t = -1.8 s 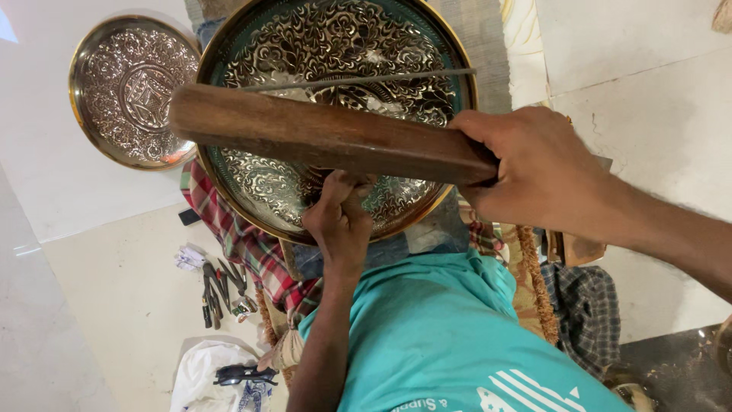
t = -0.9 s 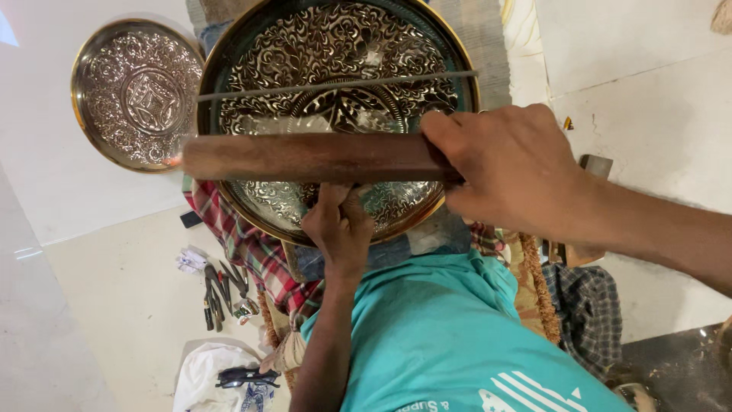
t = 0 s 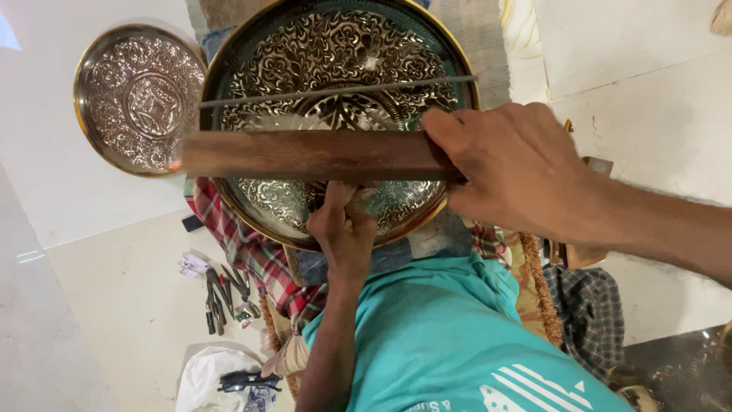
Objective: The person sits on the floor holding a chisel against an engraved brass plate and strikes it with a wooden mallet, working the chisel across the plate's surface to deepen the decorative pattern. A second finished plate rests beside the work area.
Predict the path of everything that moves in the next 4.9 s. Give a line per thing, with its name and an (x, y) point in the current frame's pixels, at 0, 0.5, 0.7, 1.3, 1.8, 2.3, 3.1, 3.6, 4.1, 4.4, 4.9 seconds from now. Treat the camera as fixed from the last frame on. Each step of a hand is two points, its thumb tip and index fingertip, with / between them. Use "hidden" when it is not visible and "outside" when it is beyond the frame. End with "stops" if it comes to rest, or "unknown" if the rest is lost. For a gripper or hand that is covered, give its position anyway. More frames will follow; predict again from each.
wooden mallet: (326, 156) (331, 152) (339, 154) (342, 154) (416, 115) (528, 223) (547, 228) (488, 208) (516, 224) (506, 229) (494, 210)
small metal chisel: hidden hidden hidden hidden (321, 164) (422, 188) (422, 199) stops
left hand: (347, 198)/(343, 172) (348, 192)/(356, 180) (351, 197)/(353, 166) (354, 195)/(362, 174) (352, 182)/(350, 172) (388, 193)/(434, 180) (401, 193)/(427, 194) (392, 189)/(431, 193) (393, 194)/(431, 196) (393, 189)/(428, 195) (398, 192)/(431, 198)
right hand: (465, 184)/(456, 143) (465, 177)/(455, 139) (471, 178)/(460, 138) (460, 185)/(454, 141) (450, 210)/(460, 186) (494, 224)/(505, 212) (481, 191)/(493, 185) (465, 193)/(485, 189) (474, 186)/(482, 175) (461, 197)/(477, 186) (477, 185)/(489, 187)

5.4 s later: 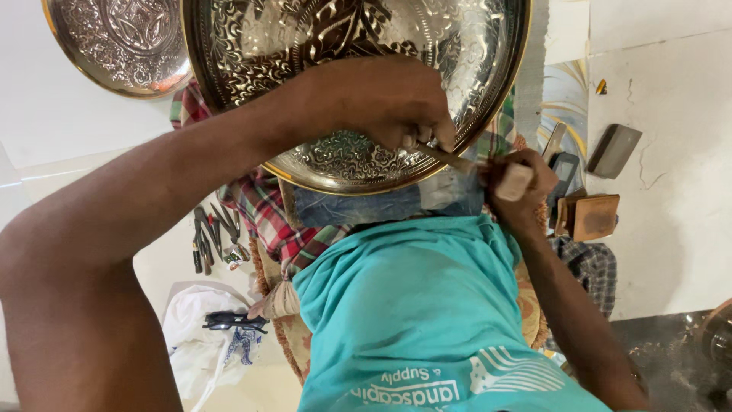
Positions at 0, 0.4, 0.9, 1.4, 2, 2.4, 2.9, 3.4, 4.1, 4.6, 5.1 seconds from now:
wooden mallet: (514, 181) (541, 197) (502, 164) (537, 166) (603, 4) (552, 76) (503, 142) (434, 136) (433, 96) (477, 109) (473, 112)
small metal chisel: (439, 154) (440, 155) (434, 155) (345, 73) (225, 201) (207, 194) (365, 150) (361, 159) (361, 156) (366, 160) (367, 160)
left hand: (405, 142)/(446, 146) (405, 143)/(447, 145) (399, 141)/(437, 145) (360, 97)/(364, 62) (240, 199)/(223, 192) (229, 192)/(207, 183) (375, 167)/(369, 134) (360, 177)/(360, 153) (362, 176)/(358, 154) (362, 176)/(358, 146) (358, 184)/(357, 145)
right hand: (485, 148)/(496, 150) (492, 133)/(501, 140) (482, 145)/(508, 135) (496, 165)/(507, 157) (524, 64)/(553, 47) (488, 128)/(501, 129) (484, 185)/(501, 157) (486, 182)/(450, 108) (504, 142)/(430, 61) (502, 143)/(438, 79) (508, 144)/(434, 82)

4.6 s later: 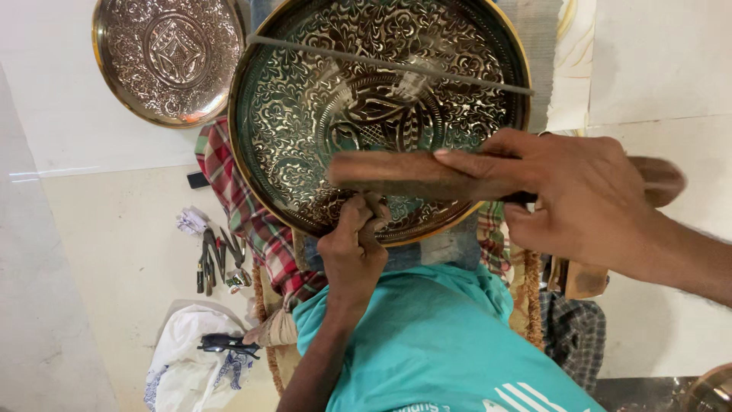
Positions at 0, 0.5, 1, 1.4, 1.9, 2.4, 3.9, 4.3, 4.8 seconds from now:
wooden mallet: (480, 177) (476, 179) (478, 157) (472, 165) (439, 179) (469, 177) (491, 192) (491, 190) (480, 173)
small metal chisel: (373, 206) (374, 206) (370, 200) (369, 201) (381, 198) (380, 198) (382, 201) (384, 196) (374, 193)
left hand: (367, 220)/(366, 193) (362, 227)/(366, 193) (360, 217)/(367, 197) (364, 218)/(367, 196) (367, 208)/(380, 194) (366, 212)/(378, 194) (364, 210)/(381, 196) (364, 219)/(383, 190) (364, 204)/(375, 190)
right hand: (501, 209)/(447, 147) (507, 211)/(443, 149) (516, 197)/(463, 127) (512, 209)/(439, 150) (487, 223)/(455, 158) (505, 205)/(469, 167) (514, 221)/(481, 162) (521, 228)/(489, 162) (516, 222)/(495, 150)

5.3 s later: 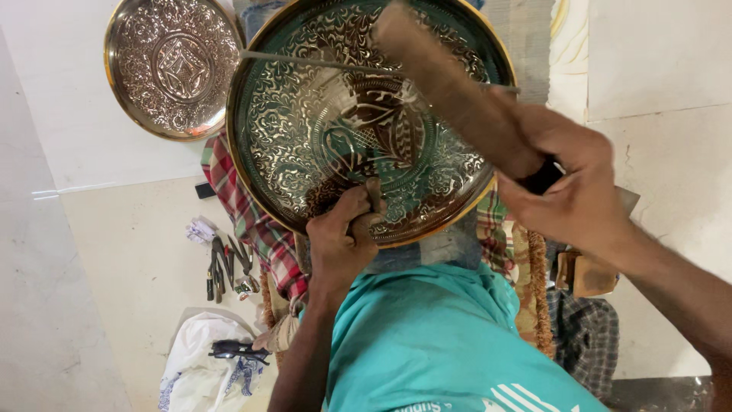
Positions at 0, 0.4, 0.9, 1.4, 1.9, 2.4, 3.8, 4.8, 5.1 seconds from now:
wooden mallet: (471, 105) (465, 176) (469, 163) (484, 152) (476, 162) (467, 190) (491, 176) (466, 197) (469, 223)
small metal chisel: (374, 193) (374, 201) (387, 192) (382, 196) (383, 195) (381, 196) (385, 192) (375, 191) (391, 177)
left hand: (360, 213)/(371, 195) (364, 214)/(374, 196) (365, 211)/(379, 184) (359, 210)/(379, 192) (363, 208)/(380, 190) (362, 211)/(381, 190) (358, 209)/(376, 186) (366, 199)/(373, 182) (363, 196)/(387, 174)
right hand: (512, 195)/(470, 144) (503, 203)/(466, 168) (478, 225)/(482, 157) (490, 216)/(496, 150) (509, 229)/(482, 162) (518, 231)/(478, 173) (514, 224)/(512, 160) (510, 234)/(494, 176) (452, 286)/(476, 222)

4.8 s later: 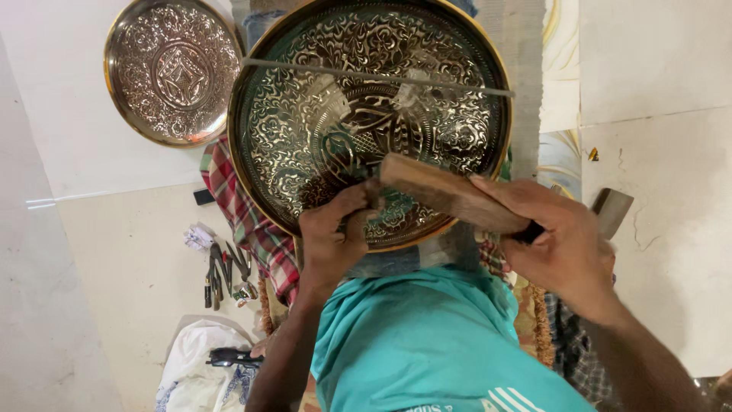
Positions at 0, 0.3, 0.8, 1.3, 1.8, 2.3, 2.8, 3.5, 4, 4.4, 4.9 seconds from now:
wooden mallet: (463, 200) (466, 226) (466, 176) (442, 181) (449, 172) (466, 165) (450, 188) (449, 184) (440, 175) (614, 186) (495, 216)
small metal chisel: (373, 195) (389, 181) (392, 192) (395, 192) (402, 188) (403, 189) (402, 191) (399, 192) (398, 189) (383, 173) (413, 198)
left hand: (364, 204)/(372, 186) (362, 201)/(385, 179) (356, 206)/(387, 184) (367, 210)/(395, 181) (367, 209)/(396, 180) (368, 213)/(395, 181) (372, 220)/(401, 181) (371, 212)/(398, 181) (365, 207)/(396, 177) (372, 191)/(384, 171) (374, 206)/(422, 187)
right hand: (507, 236)/(490, 179) (451, 289)/(474, 225) (490, 246)/(509, 194) (485, 239)/(483, 178) (484, 240)/(482, 179) (485, 239)/(497, 177) (490, 246)/(497, 188) (499, 235)/(506, 185) (496, 230)/(491, 172) (497, 248)/(528, 203) (484, 265)/(502, 250)

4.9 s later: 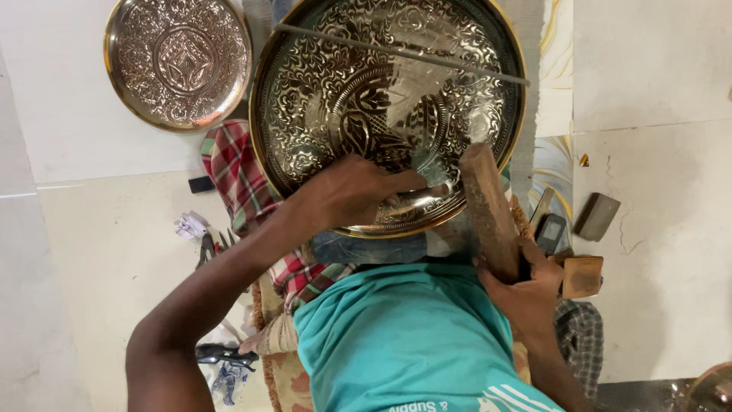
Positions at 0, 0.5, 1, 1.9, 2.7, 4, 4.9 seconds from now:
wooden mallet: (492, 215) (542, 209) (487, 215) (523, 231) (499, 214) (491, 222) (502, 223)
left hand: (375, 201)/(423, 183) (378, 200)/(433, 177) (378, 196)/(428, 177) (375, 197)/(432, 185) (379, 190)/(430, 173) (377, 193)/(435, 185) (395, 189)/(440, 188)
right hand: (480, 263)/(498, 248) (493, 250)/(499, 243) (491, 253)/(496, 240) (487, 261)/(500, 239) (504, 253)/(509, 241) (486, 262)/(503, 245) (498, 257)/(501, 237)

